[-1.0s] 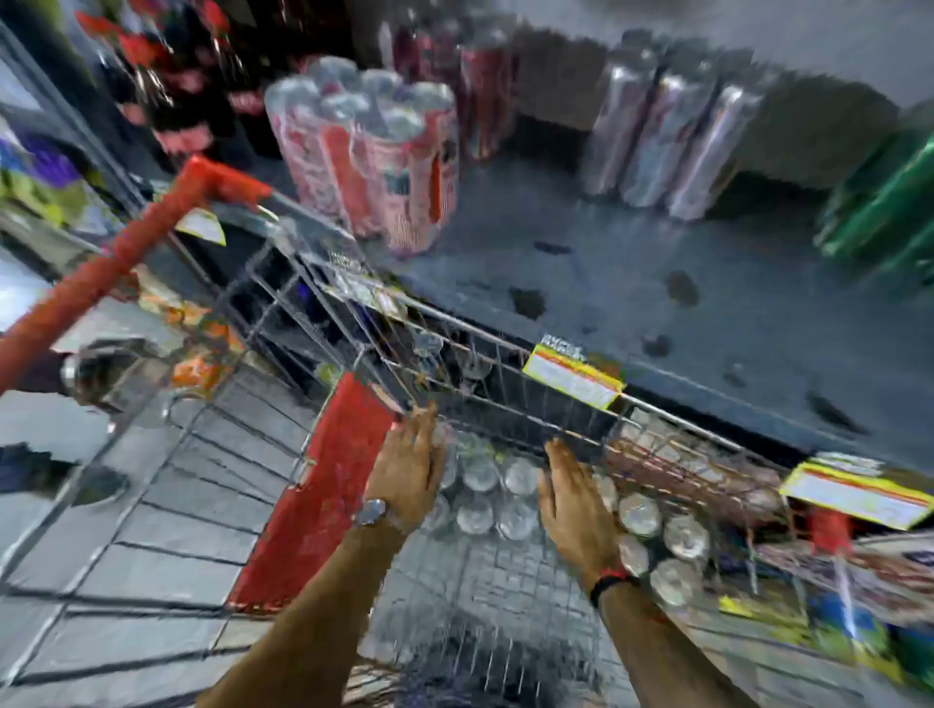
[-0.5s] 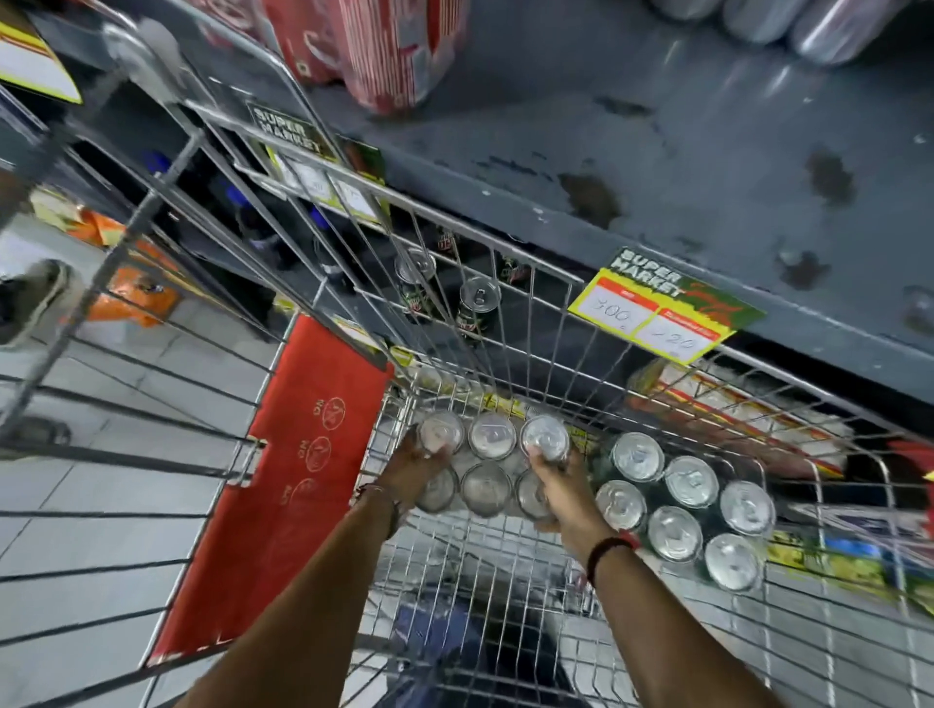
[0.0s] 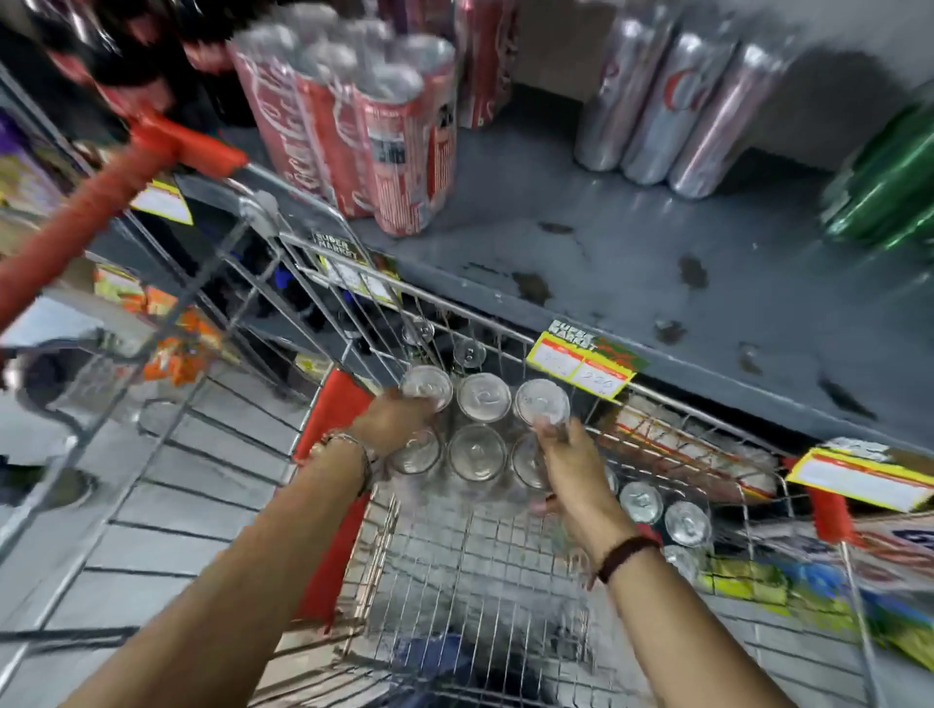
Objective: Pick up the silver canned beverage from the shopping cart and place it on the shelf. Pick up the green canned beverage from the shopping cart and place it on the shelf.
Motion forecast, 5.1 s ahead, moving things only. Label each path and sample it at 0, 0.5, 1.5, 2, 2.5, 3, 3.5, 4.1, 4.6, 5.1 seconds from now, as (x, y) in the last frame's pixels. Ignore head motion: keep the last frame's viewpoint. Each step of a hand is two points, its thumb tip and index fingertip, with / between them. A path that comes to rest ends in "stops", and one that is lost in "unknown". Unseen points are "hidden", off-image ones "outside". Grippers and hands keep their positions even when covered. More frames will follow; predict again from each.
six-pack of silver Diet Coke cans: (479, 435) (576, 243) (612, 194) stops
six-pack of green cans: (654, 531) (654, 531) (654, 531) (637, 526) (701, 533) outside outside outside outside outside
left hand: (434, 405)/(420, 405) (538, 113)/(517, 171) (592, 405)/(562, 403) (605, 510)/(597, 491) (647, 493)/(645, 486) outside outside/(918, 234) (808, 383)/(778, 319) (854, 400)/(802, 339) (854, 404)/(813, 323)
right hand: (536, 409)/(535, 421) (699, 146)/(681, 180) (707, 504)/(706, 509) (670, 534)/(673, 537) (771, 521)/(755, 506) outside outside outside outside outside

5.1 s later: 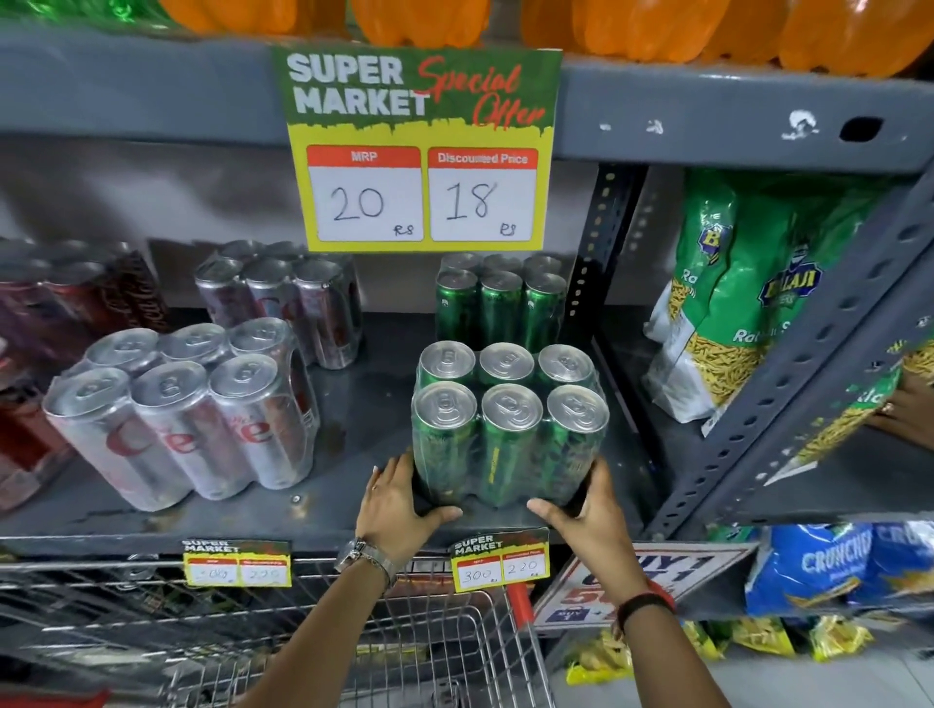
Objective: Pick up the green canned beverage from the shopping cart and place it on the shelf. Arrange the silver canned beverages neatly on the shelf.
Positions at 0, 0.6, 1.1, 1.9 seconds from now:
six-pack of silver Diet Coke cans: (190, 412) (204, 411) (229, 418) (235, 420)
left hand: (461, 507)/(422, 449) (184, 500)/(111, 458) (176, 506)/(152, 456) (183, 515)/(163, 475)
right hand: (527, 501)/(573, 445) (254, 483)/(316, 411) (254, 498)/(310, 457) (251, 511)/(309, 460)

